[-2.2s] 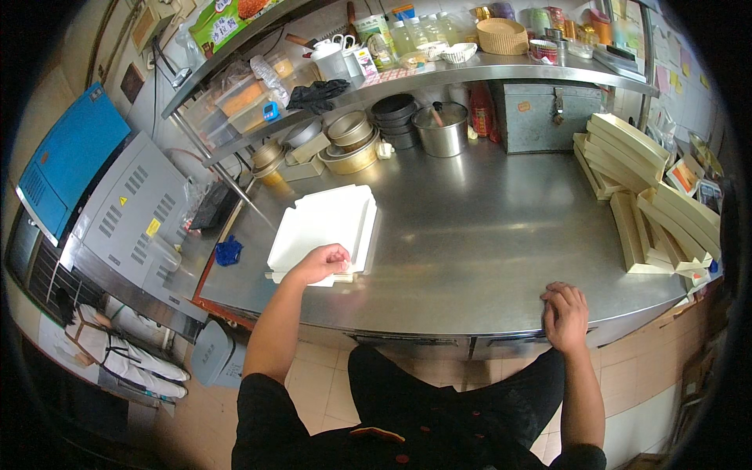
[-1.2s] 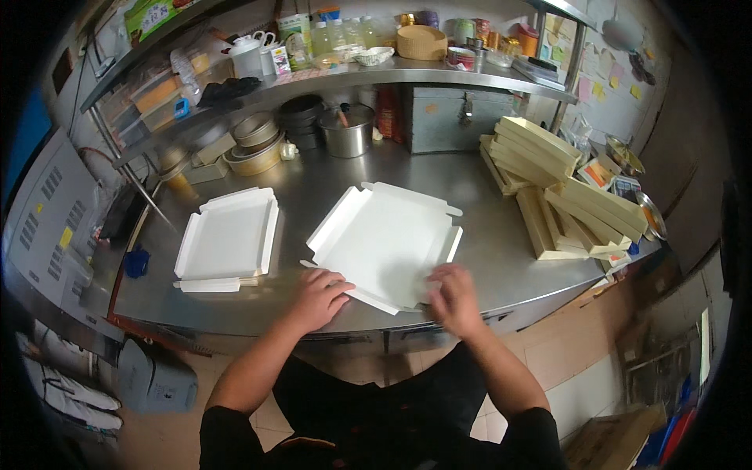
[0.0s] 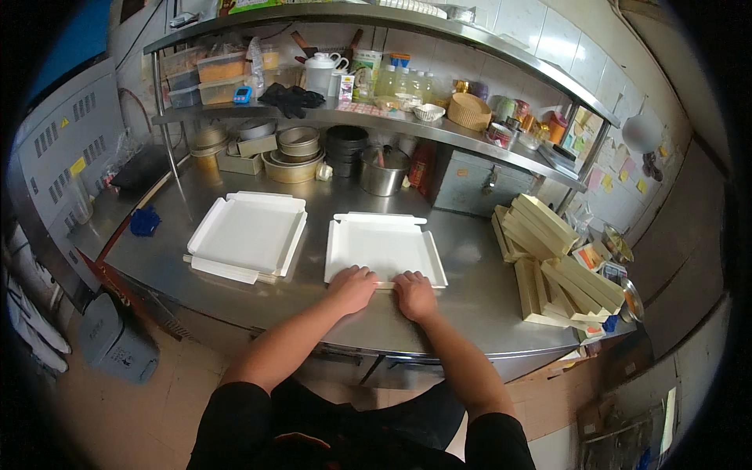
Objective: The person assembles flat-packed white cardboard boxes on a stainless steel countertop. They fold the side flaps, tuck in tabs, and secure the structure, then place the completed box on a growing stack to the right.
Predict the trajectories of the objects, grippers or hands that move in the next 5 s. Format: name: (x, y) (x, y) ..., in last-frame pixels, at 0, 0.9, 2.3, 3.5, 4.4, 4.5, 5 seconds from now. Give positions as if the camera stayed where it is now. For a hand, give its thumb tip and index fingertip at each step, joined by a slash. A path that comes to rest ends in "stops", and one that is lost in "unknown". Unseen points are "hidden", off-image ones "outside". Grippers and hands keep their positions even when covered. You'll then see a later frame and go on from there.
white cardboard box: (382, 249) (390, 246) (369, 256) (369, 253) (385, 243) (383, 244) (397, 250)
left hand: (372, 287)/(368, 285) (355, 290)/(358, 279) (350, 319)/(343, 306) (355, 312)/(353, 303) (373, 285)/(367, 278) (372, 283)/(365, 276) (381, 300)/(376, 281)
right hand: (397, 288)/(397, 283) (370, 286)/(368, 283) (358, 319)/(365, 302) (367, 309)/(368, 299) (391, 296)/(389, 281) (393, 294)/(391, 282) (381, 292)/(381, 286)

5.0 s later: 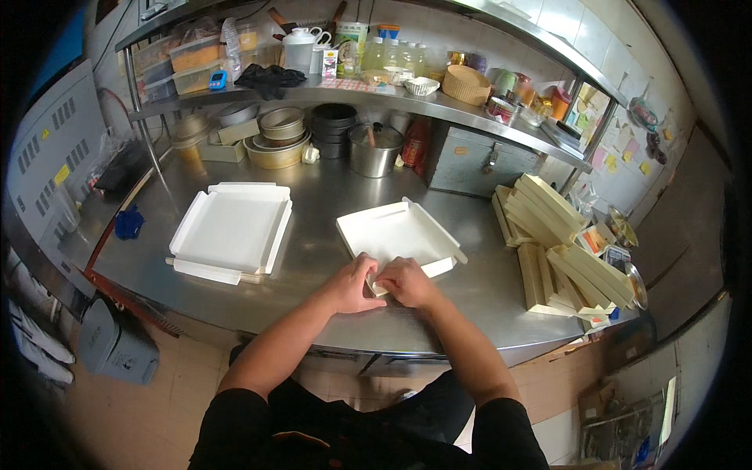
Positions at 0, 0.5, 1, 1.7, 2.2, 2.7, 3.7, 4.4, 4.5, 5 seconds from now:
white cardboard box: (397, 241) (397, 242) (386, 251) (384, 251) (383, 250) (381, 257) (390, 260) (370, 276) (377, 275) (385, 261)
left hand: (381, 295)/(375, 275) (376, 287)/(367, 286) (369, 314)/(370, 307) (367, 320)/(361, 298) (370, 320)/(361, 299) (347, 299)/(333, 277) (375, 332)/(370, 321) (321, 278)/(328, 278) (327, 288)/(333, 281) (348, 296)/(348, 290)
right hand: (381, 286)/(380, 280) (419, 282)/(425, 276) (383, 314)/(382, 304) (381, 316)/(378, 309) (383, 316)/(383, 310) (385, 320)/(384, 313) (383, 325)/(384, 315) (410, 315)/(411, 297) (411, 320)/(413, 298) (419, 300)/(421, 291)

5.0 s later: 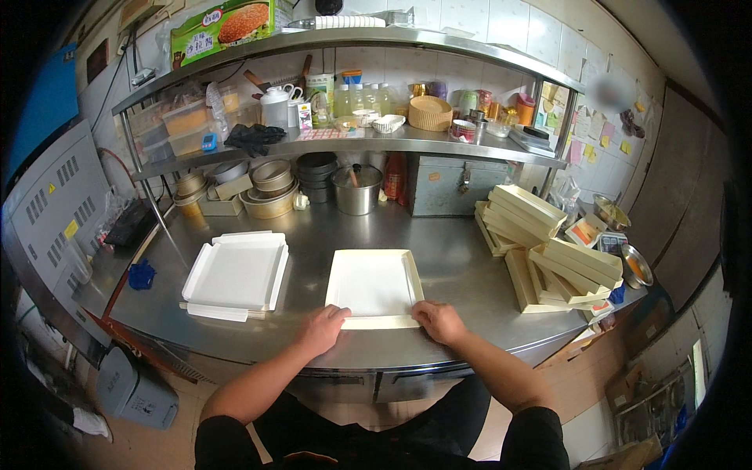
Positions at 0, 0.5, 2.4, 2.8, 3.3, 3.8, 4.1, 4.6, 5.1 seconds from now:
white cardboard box: (375, 288) (367, 278) (352, 286) (357, 289) (360, 288) (372, 291) (363, 298) (384, 300) (382, 304)
left hand: (346, 324)/(345, 319) (345, 308)/(340, 309) (356, 342)/(354, 325) (366, 346)/(366, 331) (366, 348)/(360, 336) (358, 338)/(353, 328) (342, 332)/(343, 326) (367, 349)/(360, 342) (364, 359)/(374, 342)
right hand: (412, 319)/(413, 311) (403, 306)/(406, 300) (373, 341)/(370, 330) (370, 343)/(374, 331) (373, 345)/(372, 332) (366, 338)/(373, 332) (393, 358)/(382, 328) (382, 356)/(384, 338) (382, 360)/(381, 342)

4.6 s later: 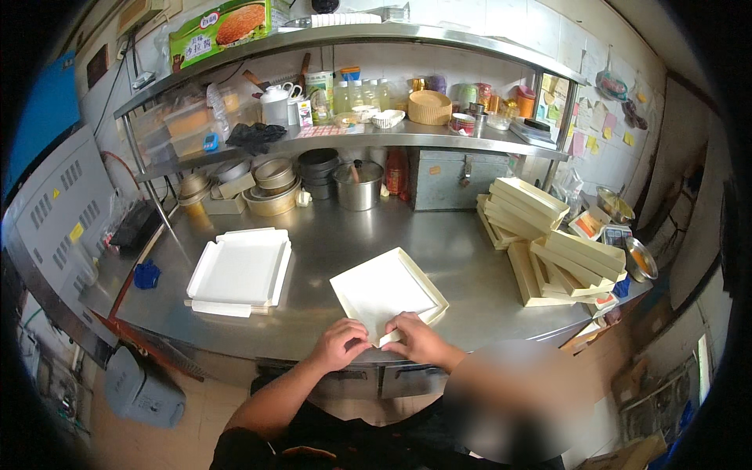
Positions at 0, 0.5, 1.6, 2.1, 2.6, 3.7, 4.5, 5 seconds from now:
white cardboard box: (387, 295) (385, 299) (375, 304) (373, 306) (471, 244) (581, 240) stops
white cardboard box: (240, 270) (240, 270) (240, 270) (240, 270) (240, 270) (240, 269) (379, 291) (367, 288)
left hand: (369, 343)/(363, 337) (367, 353)/(377, 337) (353, 357)/(351, 339) (376, 369)/(372, 359) (378, 336)/(376, 304) (261, 301)/(258, 303) (370, 330)/(375, 314) (352, 321)/(350, 321)
right hand: (384, 351)/(387, 333) (384, 354)/(383, 336) (384, 366)/(380, 362) (380, 366)/(378, 356) (530, 290)/(517, 286) (451, 318)/(445, 305) (409, 335)/(406, 322) (389, 325)/(393, 323)

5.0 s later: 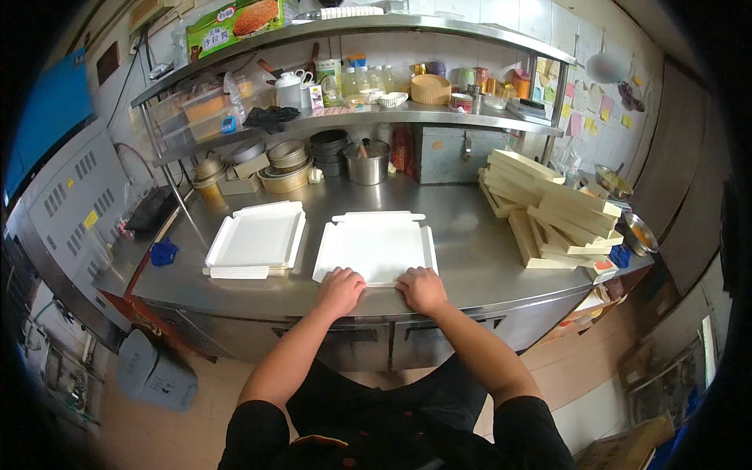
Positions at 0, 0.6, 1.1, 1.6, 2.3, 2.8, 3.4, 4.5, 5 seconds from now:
white cardboard box: (376, 249) (386, 246) (386, 241) (394, 242) (367, 248) (368, 237) (361, 234) (357, 220) (365, 220)
left hand: (363, 284)/(360, 284) (351, 290)/(359, 283) (351, 281)/(352, 280) (354, 287)/(354, 280) (366, 308)/(364, 297) (373, 306)/(365, 297) (375, 304)/(366, 293) (368, 267)/(365, 262) (371, 265)/(360, 259)
right hand: (397, 287)/(401, 286) (379, 287)/(374, 282) (367, 292)/(367, 288) (366, 288)/(367, 287) (373, 307)/(372, 288) (381, 306)/(380, 289) (383, 304)/(382, 291) (390, 276)/(388, 264) (396, 270)/(391, 258)

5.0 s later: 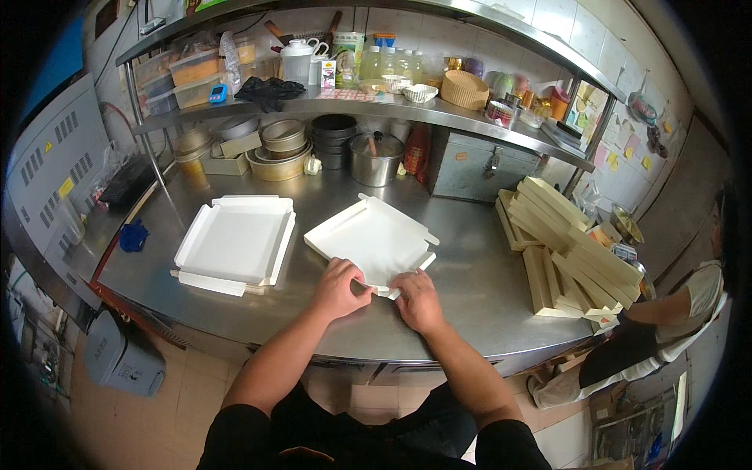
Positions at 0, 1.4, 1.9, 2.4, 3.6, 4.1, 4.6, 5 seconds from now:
white cardboard box: (372, 242) (381, 253) (374, 251) (376, 249) (376, 275) (374, 267) (381, 249) (383, 248)
left hand: (369, 289)/(358, 281) (368, 313)/(361, 297) (366, 315)/(358, 300) (368, 315)/(364, 309) (347, 316)/(347, 296) (341, 307)/(339, 302) (348, 296)/(352, 290) (357, 296)/(357, 284)
right hand: (397, 297)/(393, 284) (378, 319)/(382, 308) (377, 320)/(380, 309) (376, 316)/(375, 300) (404, 323)/(411, 299) (408, 312)/(410, 307) (383, 286)/(383, 279) (366, 297)/(367, 292)

